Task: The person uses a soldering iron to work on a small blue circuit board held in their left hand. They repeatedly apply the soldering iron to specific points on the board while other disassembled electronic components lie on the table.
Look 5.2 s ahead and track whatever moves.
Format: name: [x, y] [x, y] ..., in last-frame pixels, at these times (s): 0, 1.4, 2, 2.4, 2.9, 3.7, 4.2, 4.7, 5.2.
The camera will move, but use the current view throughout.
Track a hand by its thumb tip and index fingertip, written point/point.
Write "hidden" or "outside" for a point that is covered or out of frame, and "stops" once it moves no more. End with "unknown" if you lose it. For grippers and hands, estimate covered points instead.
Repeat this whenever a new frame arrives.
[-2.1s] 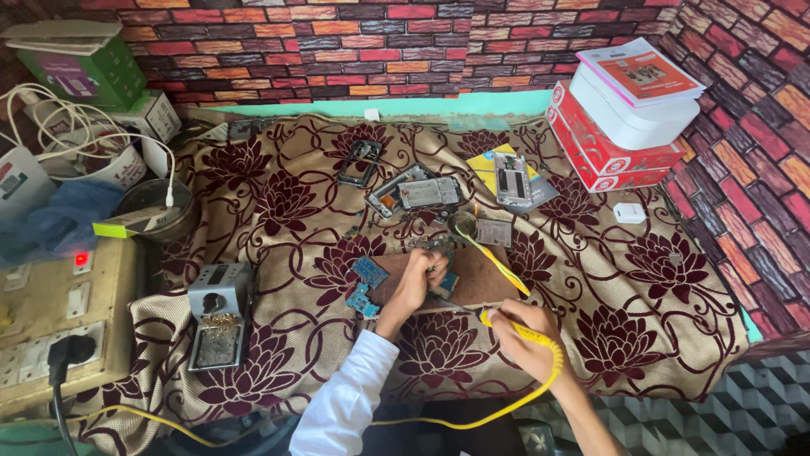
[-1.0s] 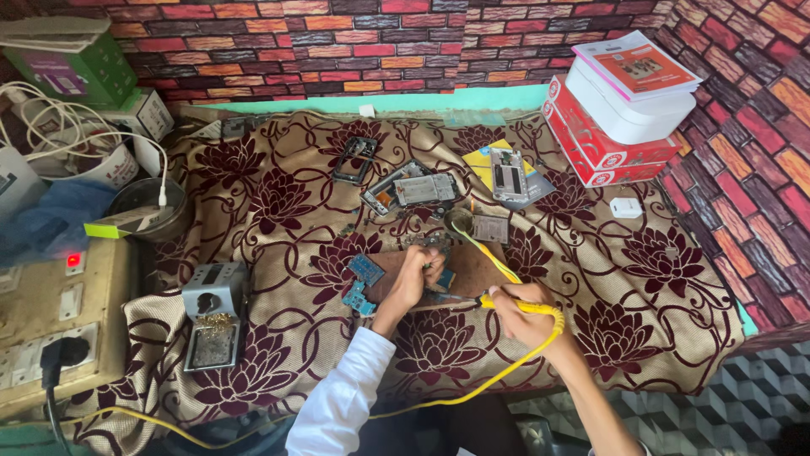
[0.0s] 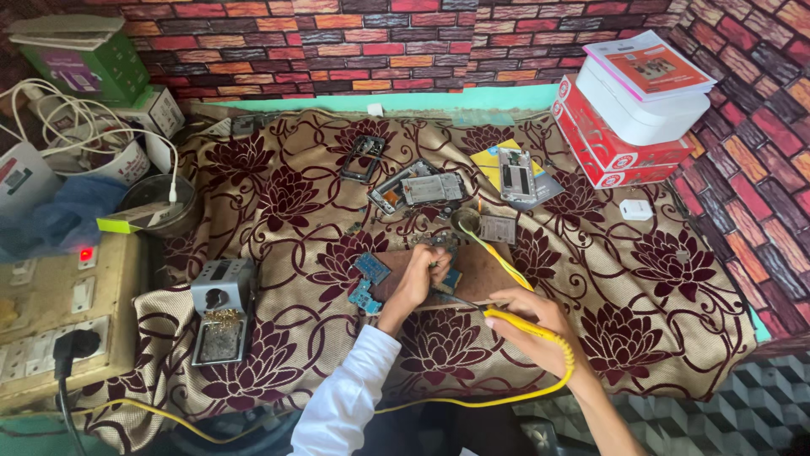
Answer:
yellow soldering iron: [496, 314] [495, 328] [505, 314] [504, 326] [508, 314] [503, 326] [499, 335] [506, 317] [500, 318]
right hand: [493, 324]/[493, 303] [496, 335]/[498, 323] [516, 313]/[507, 317] [503, 335]/[503, 328] [518, 308]/[509, 319] [509, 326]/[505, 334] [503, 344]/[501, 343] [518, 312]/[509, 322] [504, 320]/[505, 330]

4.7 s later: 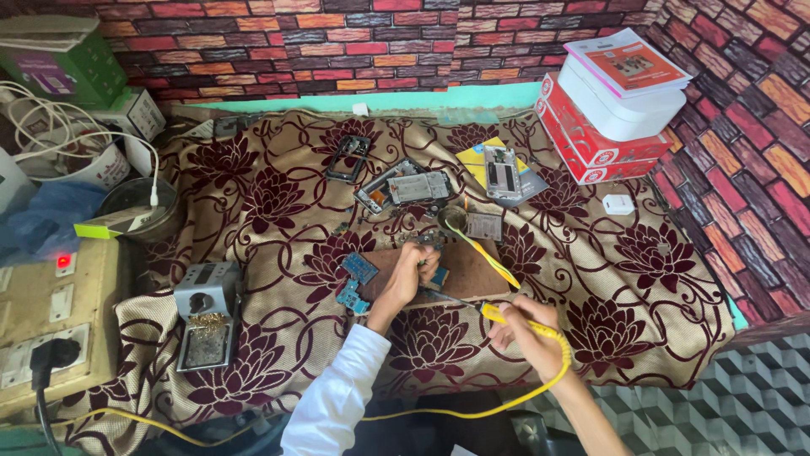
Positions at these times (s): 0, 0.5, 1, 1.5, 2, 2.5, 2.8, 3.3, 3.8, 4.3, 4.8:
small green-handled metal tool: [421, 266] [422, 266] [421, 266] [421, 265] [420, 265] [419, 266] [419, 266] [419, 265] [418, 264] [417, 268] [403, 269]
left hand: [428, 247]/[417, 265] [428, 248]/[414, 266] [428, 249]/[414, 267] [428, 248]/[414, 266] [427, 247]/[412, 266] [427, 248]/[413, 266] [427, 248]/[412, 266] [425, 249]/[412, 267] [426, 248]/[412, 266] [421, 251]/[410, 270] [398, 250]/[396, 272]
right hand: [505, 308]/[496, 318] [491, 316]/[493, 325] [488, 335]/[489, 330] [506, 307]/[498, 319] [495, 330]/[493, 332] [493, 331]/[490, 330] [499, 328]/[496, 330] [496, 328]/[495, 331] [489, 318]/[488, 324] [506, 332]/[503, 337] [507, 324]/[502, 326]

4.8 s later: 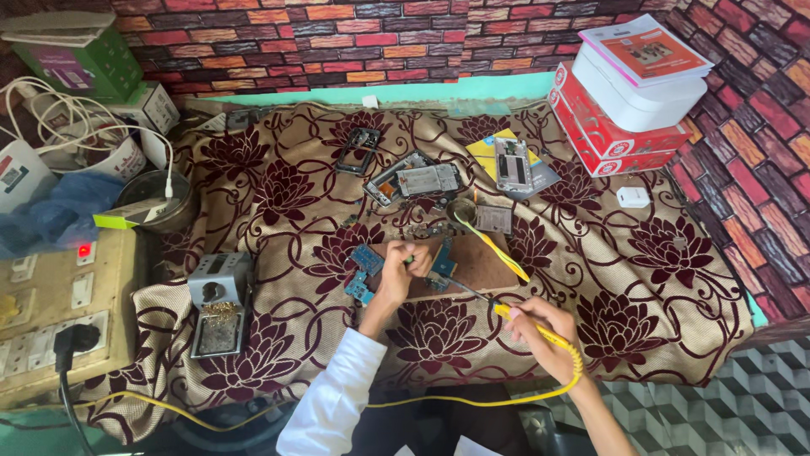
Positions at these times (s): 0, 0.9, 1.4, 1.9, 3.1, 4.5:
left hand: [407, 242]/[405, 264] [405, 241]/[402, 262] [420, 244]/[412, 264] [425, 249]/[416, 267] [429, 249]/[419, 267] [431, 246]/[423, 264]
right hand: [516, 317]/[511, 319] [515, 320]/[510, 322] [514, 323]/[511, 326] [520, 327]/[515, 329] [515, 326]/[510, 327] [512, 299]/[512, 307]

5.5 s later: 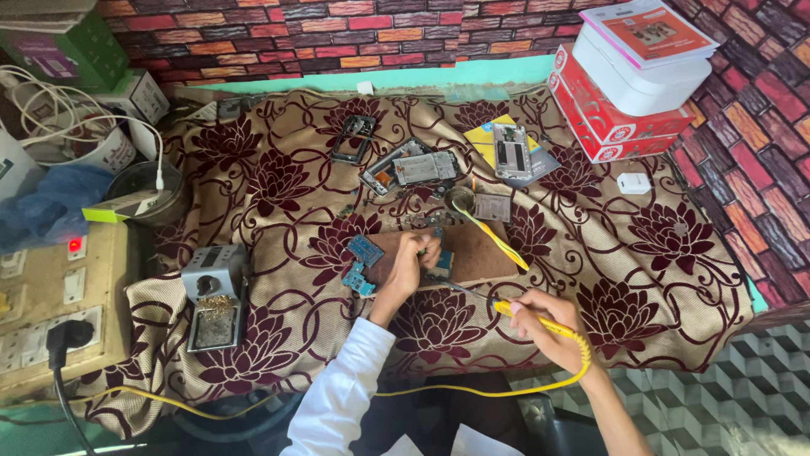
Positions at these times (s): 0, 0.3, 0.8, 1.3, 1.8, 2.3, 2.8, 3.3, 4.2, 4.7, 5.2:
yellow soldering iron: [505, 308] [504, 305] [502, 292] [498, 300] [500, 302] [494, 302] [489, 307] [494, 298] [492, 310] [490, 302] [494, 285]
right hand: [515, 311]/[511, 313] [513, 307]/[512, 313] [513, 289]/[510, 301] [504, 302]/[507, 311] [507, 304]/[510, 313] [499, 299]/[506, 314] [488, 311]/[499, 319] [496, 299]/[502, 310] [490, 315]/[498, 316] [492, 303]/[499, 316] [500, 280]/[509, 298]

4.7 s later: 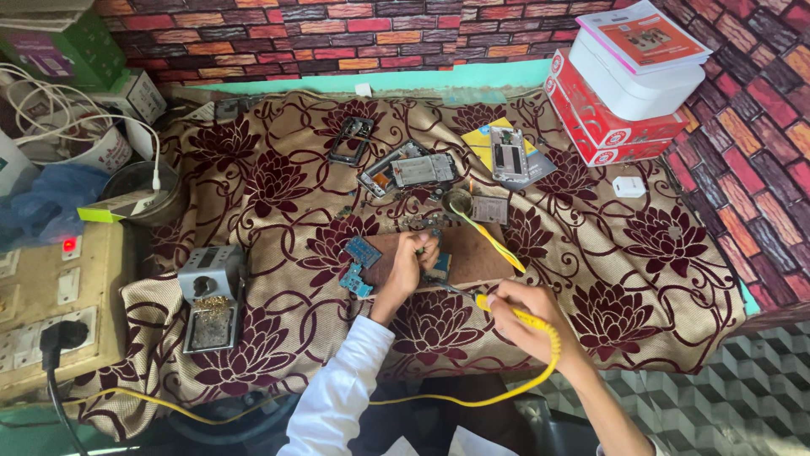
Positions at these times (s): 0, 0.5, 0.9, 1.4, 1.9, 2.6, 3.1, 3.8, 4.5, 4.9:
yellow soldering iron: [489, 303] [493, 287] [490, 298] [493, 289] [493, 294] [491, 298] [493, 289] [490, 297] [497, 288] [496, 292]
right hand: [491, 304]/[497, 317] [499, 282]/[507, 299] [490, 302]/[500, 307] [498, 287]/[506, 303] [494, 296]/[504, 308] [489, 304]/[498, 305] [497, 286]/[511, 306] [489, 301]/[501, 307] [503, 283]/[513, 304] [498, 294]/[505, 305]

